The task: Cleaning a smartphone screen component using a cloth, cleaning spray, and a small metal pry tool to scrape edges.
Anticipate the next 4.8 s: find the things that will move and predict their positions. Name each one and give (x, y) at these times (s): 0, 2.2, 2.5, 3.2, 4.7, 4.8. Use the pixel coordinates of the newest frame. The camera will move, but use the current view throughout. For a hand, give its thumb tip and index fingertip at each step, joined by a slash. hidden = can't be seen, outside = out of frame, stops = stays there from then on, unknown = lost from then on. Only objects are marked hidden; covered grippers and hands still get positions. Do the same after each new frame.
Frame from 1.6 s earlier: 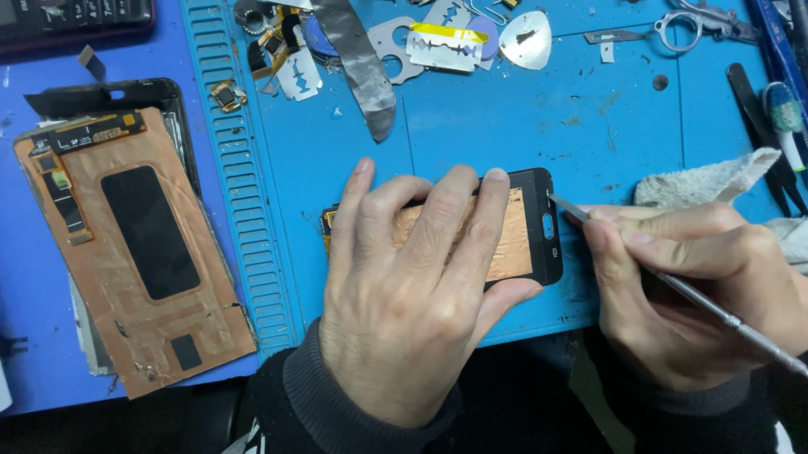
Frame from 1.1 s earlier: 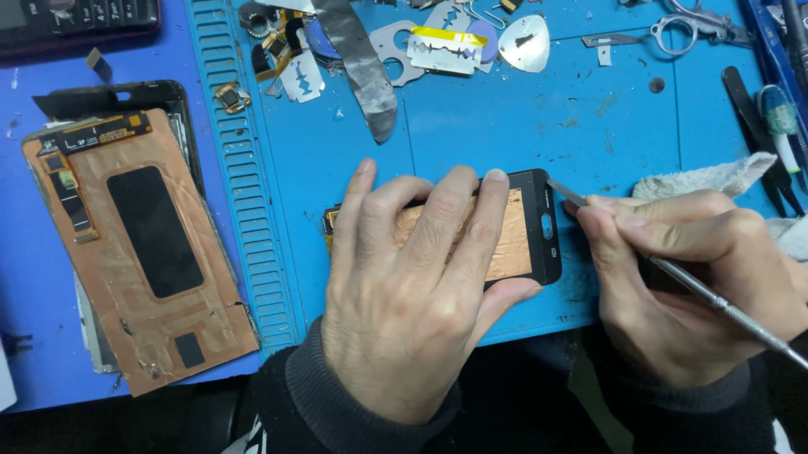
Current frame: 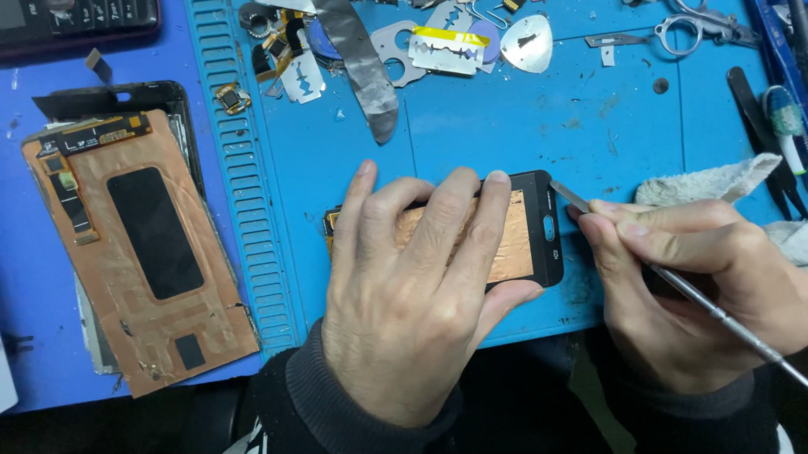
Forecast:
thin metal scalpel pry tool: (684, 285) hidden outside outside stops
stained white cleaning cloth: (745, 199) (745, 199) (745, 199) outside (232, 380) (221, 407)
left hand: (537, 291)/(501, 185) (536, 294)/(508, 190) (543, 299)/(519, 200) (564, 302)/(539, 175) outside/(136, 440) outside

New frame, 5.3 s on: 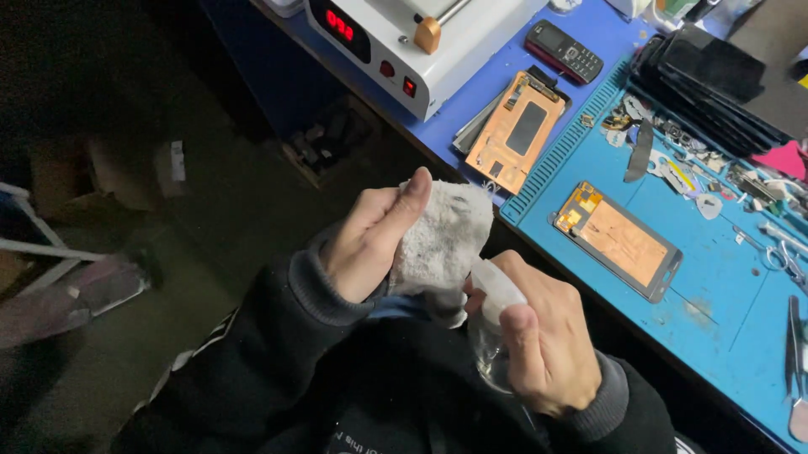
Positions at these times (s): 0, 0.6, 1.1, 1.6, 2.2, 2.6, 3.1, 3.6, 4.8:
stained white cleaning cloth: (439, 240) (457, 232) (479, 243) (592, 245) (573, 310) (562, 398) (608, 435) (630, 346) (631, 318)
clear plastic spray bottle: (495, 330) (635, 257) outside outside hidden hidden hidden hidden hidden
left hand: (421, 187)/(442, 221) (445, 176)/(451, 215) (506, 174)/(534, 204) (757, 208)/(710, 243) (710, 276)/(646, 297) (657, 353)/(639, 384) (634, 401)/(608, 397) (615, 326)/(655, 257) (616, 318)/(661, 255)
right hand: (511, 297)/(465, 292) (716, 221)/(599, 189) outside (666, 250)/(712, 175) (642, 345)/(640, 315) (650, 397)/(632, 382) (648, 409)/(663, 404) (655, 355)/(667, 313) (661, 321)/(669, 292)

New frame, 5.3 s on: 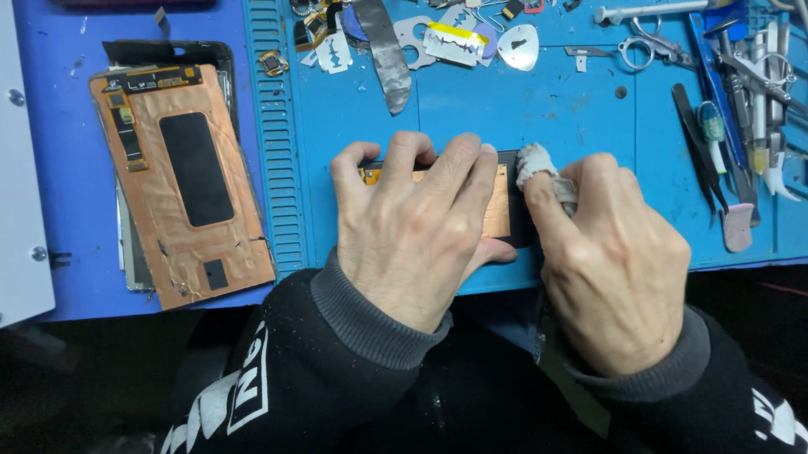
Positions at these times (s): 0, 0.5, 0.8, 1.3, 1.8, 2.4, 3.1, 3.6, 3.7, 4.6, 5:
stained white cleaning cloth: (544, 174) (543, 175) (549, 195) (544, 192) (589, 272) (592, 299) (556, 249) (570, 256) (560, 229) (569, 235) (567, 233)
left hand: (508, 251)/(484, 151) (509, 254)/(482, 154) (509, 254)/(484, 152) (509, 258)/(489, 155) (510, 259)/(484, 157) (512, 257)/(485, 158) (508, 260)/(488, 166) (511, 260)/(489, 163) (511, 259)/(489, 162) (518, 257)/(488, 159) (517, 259)/(485, 167)
right hand: (554, 207)/(536, 165) (550, 204)/(536, 166) (563, 221)/(546, 189) (551, 226)/(543, 196) (643, 331)/(575, 257) (634, 337)/(577, 278) (573, 274)/(556, 242) (602, 290)/(560, 246) (579, 247)/(559, 222) (596, 255)/(571, 230) (608, 280)/(562, 226)

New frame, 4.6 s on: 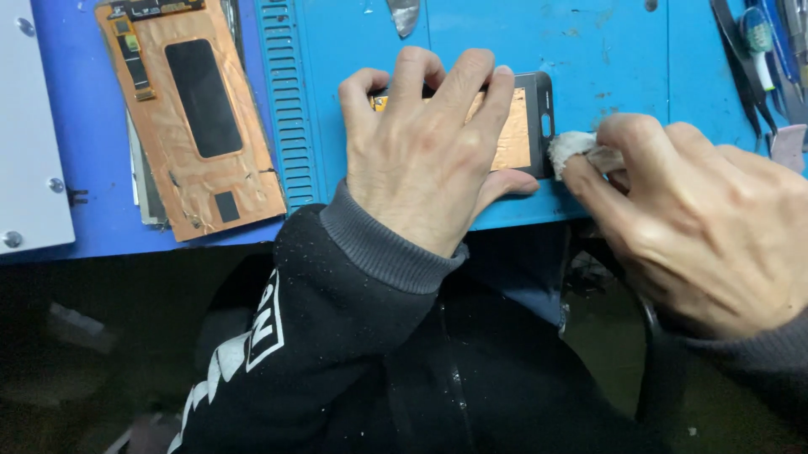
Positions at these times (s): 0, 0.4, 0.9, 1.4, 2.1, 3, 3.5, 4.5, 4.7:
left hand: (531, 177)/(498, 66) (530, 180)/(496, 74) (527, 180)/(495, 73) (529, 173)/(496, 70) (528, 179)/(486, 79) (528, 182)/(489, 80) stops
right hand: (608, 167)/(583, 146) (621, 192)/(573, 143) (615, 183)/(572, 147) (608, 144)/(578, 130) (596, 160)/(572, 149) (607, 166)/(568, 157) (599, 171)/(582, 151) (610, 168)/(580, 162) (593, 161)/(583, 155)

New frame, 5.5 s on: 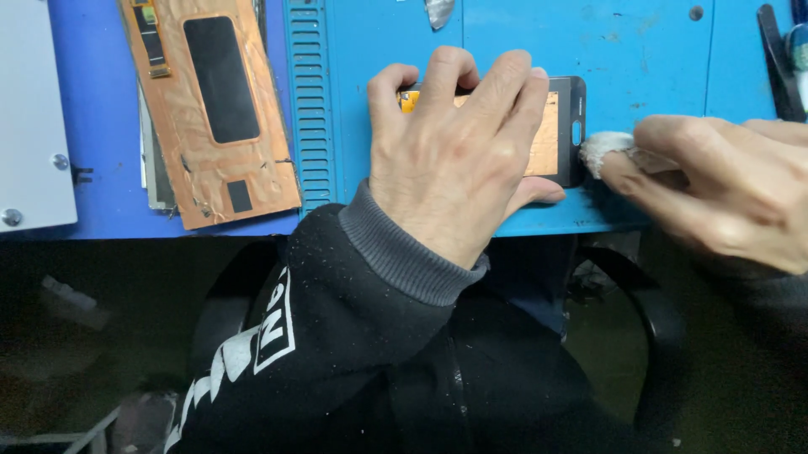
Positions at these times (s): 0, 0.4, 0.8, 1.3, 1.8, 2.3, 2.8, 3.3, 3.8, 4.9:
stained white cleaning cloth: (615, 151) (622, 157) (609, 147) (612, 132) (606, 139) (609, 149) (608, 161) (602, 159) (610, 148) (593, 144)
right hand: (633, 171)/(609, 155) (654, 190)/(609, 171) (645, 185)/(597, 147) (646, 166)/(602, 125) (651, 182)/(608, 145) (659, 191)/(601, 149) (657, 198)/(606, 164) (634, 196)/(599, 164) (661, 176)/(606, 141) (625, 172)/(593, 146)

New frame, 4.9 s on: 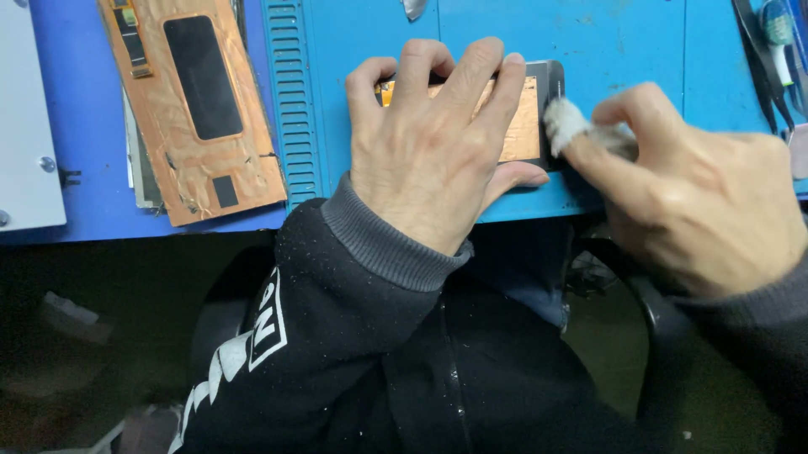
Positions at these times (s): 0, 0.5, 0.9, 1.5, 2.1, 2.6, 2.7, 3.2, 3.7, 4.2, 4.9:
black phone screen with copper foil backing: (471, 121) (471, 121) (496, 141) (465, 148) (479, 155) (580, 154) (628, 117) (638, 115) (638, 137) (647, 147) (613, 130)
stained white cleaning cloth: (578, 129) (583, 109) (659, 161) (667, 161) (678, 154) (740, 151) (733, 137) (700, 134) (709, 116) (704, 129) (673, 136)
left hand: (538, 168)/(510, 53) (529, 177)/(521, 55) (572, 196)/(527, 68) (500, 198)/(457, 94) (513, 160)/(478, 132) (592, 105)/(583, 69) (640, 67)/(630, 36) (639, 61)/(635, 14) (654, 83)/(658, 39) (658, 114)/(668, 64) (626, 75)/(624, 51)
right hand: (612, 156)/(578, 131) (619, 125)/(579, 105) (651, 177)/(644, 155) (643, 176)/(653, 153) (651, 165)/(660, 144) (688, 154)/(717, 100) (682, 144)/(699, 114) (657, 112)/(649, 120) (714, 66)/(706, 49) (683, 83)/(689, 86) (635, 127)/(637, 113)

